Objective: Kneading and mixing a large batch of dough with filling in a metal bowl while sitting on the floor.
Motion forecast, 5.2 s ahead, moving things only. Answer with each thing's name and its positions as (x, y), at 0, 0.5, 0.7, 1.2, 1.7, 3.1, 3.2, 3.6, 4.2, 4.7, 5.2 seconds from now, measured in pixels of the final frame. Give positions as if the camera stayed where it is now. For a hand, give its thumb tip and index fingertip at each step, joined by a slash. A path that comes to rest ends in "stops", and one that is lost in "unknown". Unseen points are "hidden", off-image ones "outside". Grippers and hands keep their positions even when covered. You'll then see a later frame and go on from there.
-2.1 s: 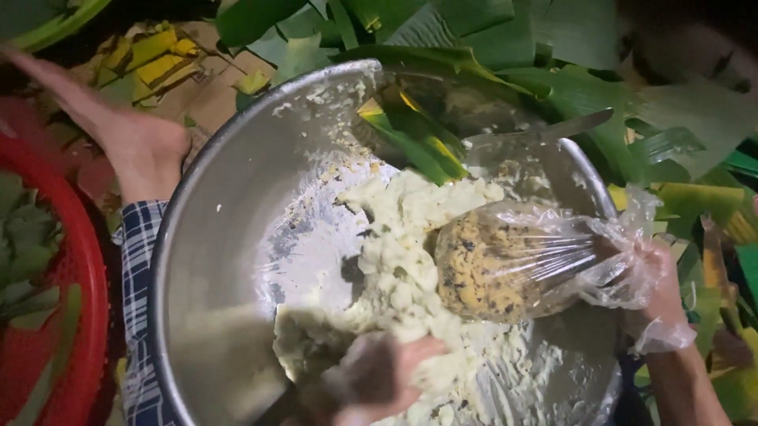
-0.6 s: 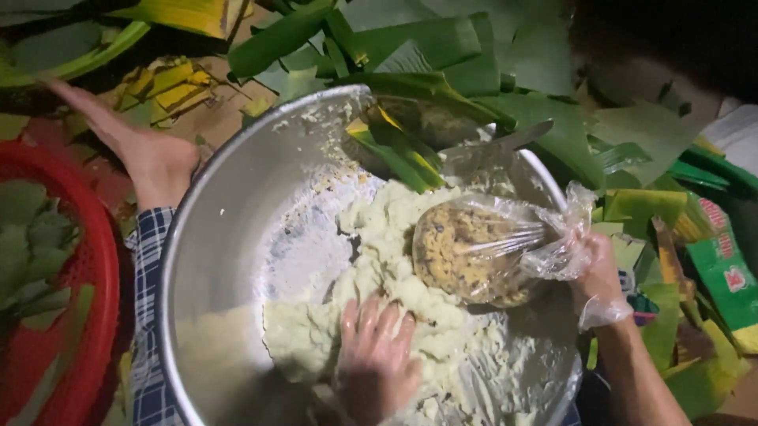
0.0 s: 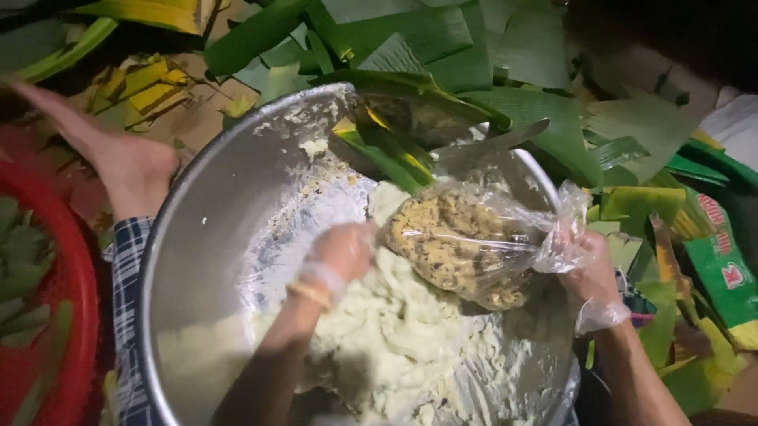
pale green dough: (385, 314) (348, 311) (356, 301) (372, 300) (378, 317) (383, 334) (389, 343) (399, 337) (421, 325) (436, 314) (430, 335)
clear plastic bag of yellow filling: (464, 246) (456, 242) (457, 235) (461, 239) (464, 237) (463, 239) (465, 239) (460, 238) (460, 220) (456, 220) (455, 234)
left hand: (365, 247)/(374, 230) (395, 348)/(416, 333) (366, 298)/(401, 275) (324, 312)/(327, 271) (420, 385)/(432, 352) (415, 417)/(429, 394) (370, 390)/(383, 357) (326, 346)/(335, 328) (487, 354)/(504, 333) (431, 347)/(467, 316) (371, 352)/(386, 308)
right hand: (547, 233)/(548, 261) (552, 228)/(544, 242) (554, 227)/(547, 248) (555, 229)/(545, 237) (555, 222)/(547, 236) (556, 220)/(545, 224) (559, 223)/(549, 222) (554, 222)/(544, 225) (572, 227)/(561, 232) (560, 234)/(551, 231) (546, 231)/(544, 234)

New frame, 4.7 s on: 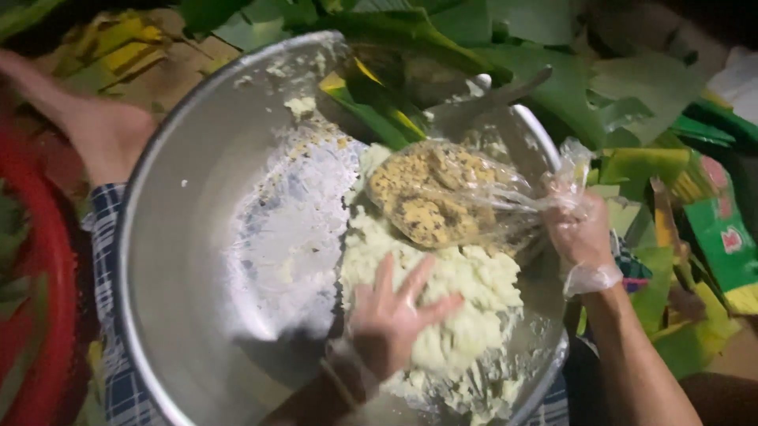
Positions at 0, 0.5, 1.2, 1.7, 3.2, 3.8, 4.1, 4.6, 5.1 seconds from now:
pale green dough: (426, 290) (420, 311) (412, 305) (425, 308) (370, 341) (413, 317) (412, 312) (402, 308) (390, 319)
clear plastic bag of yellow filling: (448, 195) (446, 210) (441, 204) (442, 204) (430, 205) stops
left hand: (421, 323)/(457, 292) (359, 328)/(375, 284) (358, 333)/(359, 299) (368, 295)/(379, 288) (250, 257)/(242, 228) (267, 258)/(274, 244) (268, 260)/(277, 246) (258, 259)/(269, 241) (271, 237)/(280, 220)
right hand: (553, 210)/(544, 207) (539, 206)/(536, 209) (539, 209)/(537, 216) (542, 205)/(543, 216) (504, 265)/(530, 204) (362, 385)/(376, 376) (448, 394)/(423, 389) (323, 344)/(322, 343) (397, 411)/(369, 365)

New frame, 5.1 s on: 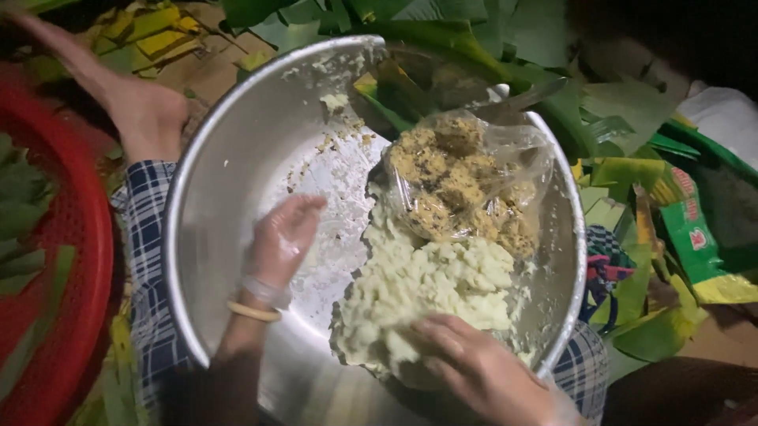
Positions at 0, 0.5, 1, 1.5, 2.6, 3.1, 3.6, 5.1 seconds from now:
pale green dough: (417, 293) (422, 298) (423, 295) (417, 307) (419, 299) (427, 305) (423, 295) (423, 311)
left hand: (313, 216)/(322, 202) (332, 244)/(340, 236) (325, 248)/(332, 243) (327, 248)/(337, 242) (325, 253)/(332, 247) (324, 253)/(335, 240) (327, 254)/(333, 247) (327, 252)/(333, 251)
right hand: (428, 368)/(402, 329) (401, 379)/(403, 373) (339, 352)/(340, 339) (471, 374)/(458, 321) (407, 344)/(403, 334) (391, 315)/(376, 305) (399, 368)/(356, 346) (463, 366)/(461, 353)

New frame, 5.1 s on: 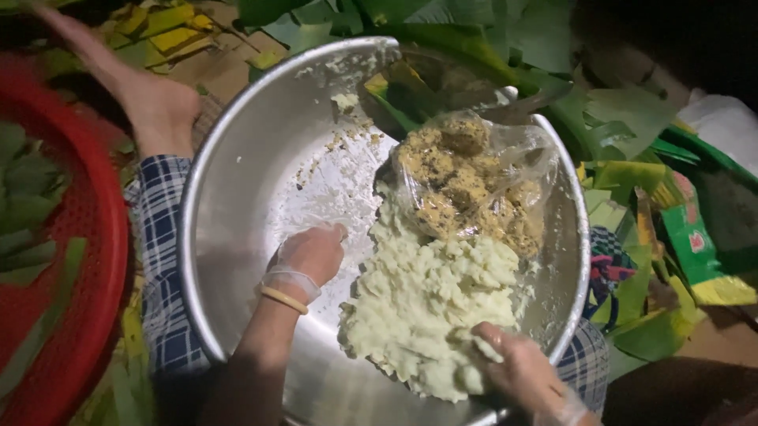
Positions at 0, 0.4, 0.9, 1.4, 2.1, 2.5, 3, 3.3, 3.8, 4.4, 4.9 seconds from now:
pale green dough: (426, 302) (424, 294) (424, 291) (421, 295) (417, 289) (441, 295) (427, 301) (424, 303) (421, 305) (428, 298) (418, 306)
right hand: (467, 355)/(464, 342) (433, 342)/(419, 355) (392, 359)/(380, 343) (466, 340)/(438, 305) (454, 347)/(427, 302) (348, 296)/(339, 293) (464, 391)/(438, 369) (473, 360)/(458, 325) (482, 293)/(483, 256) (362, 345)/(368, 350) (388, 284)/(390, 262)

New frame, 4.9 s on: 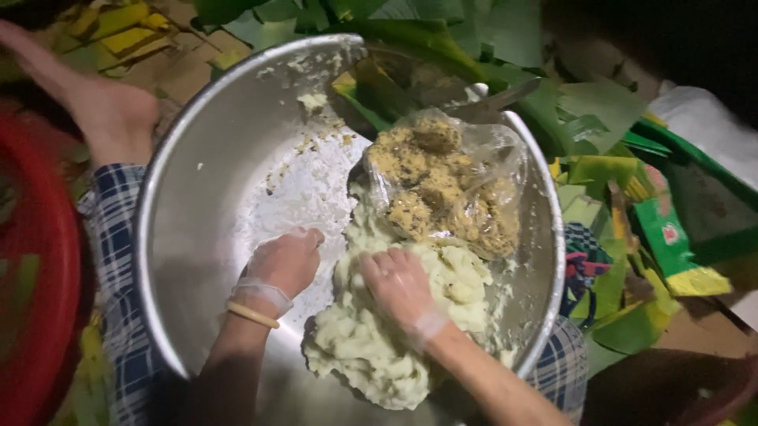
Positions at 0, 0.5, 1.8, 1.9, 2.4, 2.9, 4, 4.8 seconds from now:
pale green dough: (397, 308) (404, 302) (407, 286) (407, 287) (415, 302) (407, 301) (414, 306) (405, 270)
clear plastic bag of yellow filling: (444, 183) (444, 183) (444, 183) (444, 183) (444, 183) (444, 183) (445, 188) (267, 238)
left hand: (309, 249)/(317, 239) (311, 246)/(316, 241) (369, 297)/(367, 277) (383, 296)/(372, 255) (363, 274)/(376, 264) (393, 314)/(430, 304) (520, 170)/(527, 180) (222, 245)/(237, 252)
right hand: (366, 287)/(368, 264) (439, 405)/(381, 373) (415, 312)/(393, 267) (428, 283)/(402, 247) (423, 374)/(413, 328) (455, 286)/(470, 279) (492, 324)/(491, 307) (443, 369)/(464, 301)

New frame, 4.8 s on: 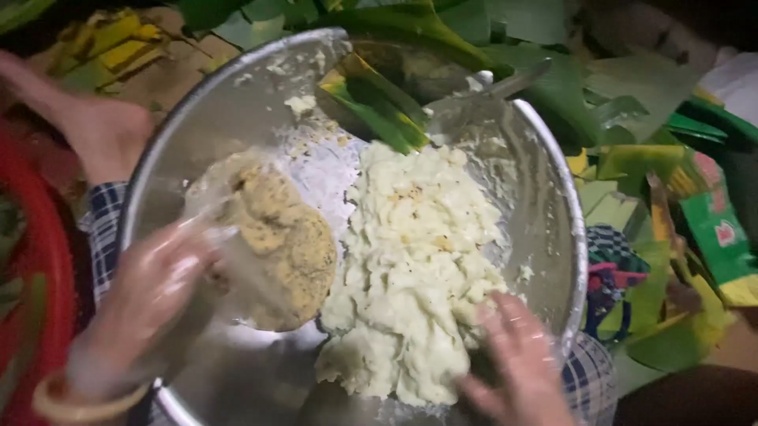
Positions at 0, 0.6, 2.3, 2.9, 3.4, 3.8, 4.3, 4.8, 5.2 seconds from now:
pale green dough: (409, 272) (416, 268) (454, 274) (415, 252) (426, 272) (467, 290) (516, 275) (516, 275) (413, 305)
clear plastic bag of yellow filling: (263, 243) (368, 128) stops
large metal bowl: (353, 239) (353, 239) (371, 229) (361, 210) (349, 218) (359, 226) (363, 205) (370, 219) (356, 227)
folded green and yellow banana leaf piece: (374, 108) (374, 108) (374, 108) (374, 108) (374, 108) (374, 108) (505, 156) hidden hidden
left hand: (197, 262)/(217, 266) (402, 174)/(375, 147) (432, 273)/(431, 275) (394, 314)/(398, 255) (385, 336)/(380, 281) (492, 316)/(480, 325) (495, 171)/(473, 150) (552, 162)/(551, 91) (393, 257)/(394, 233)
right hand: (451, 379)/(472, 308) (439, 176)/(447, 163) (573, 247)/(574, 246) (549, 307)/(567, 271) (559, 209)/(552, 195) (546, 304)/(540, 292) (573, 242)/(584, 210) (588, 240)/(600, 214) (594, 292)/(605, 274)

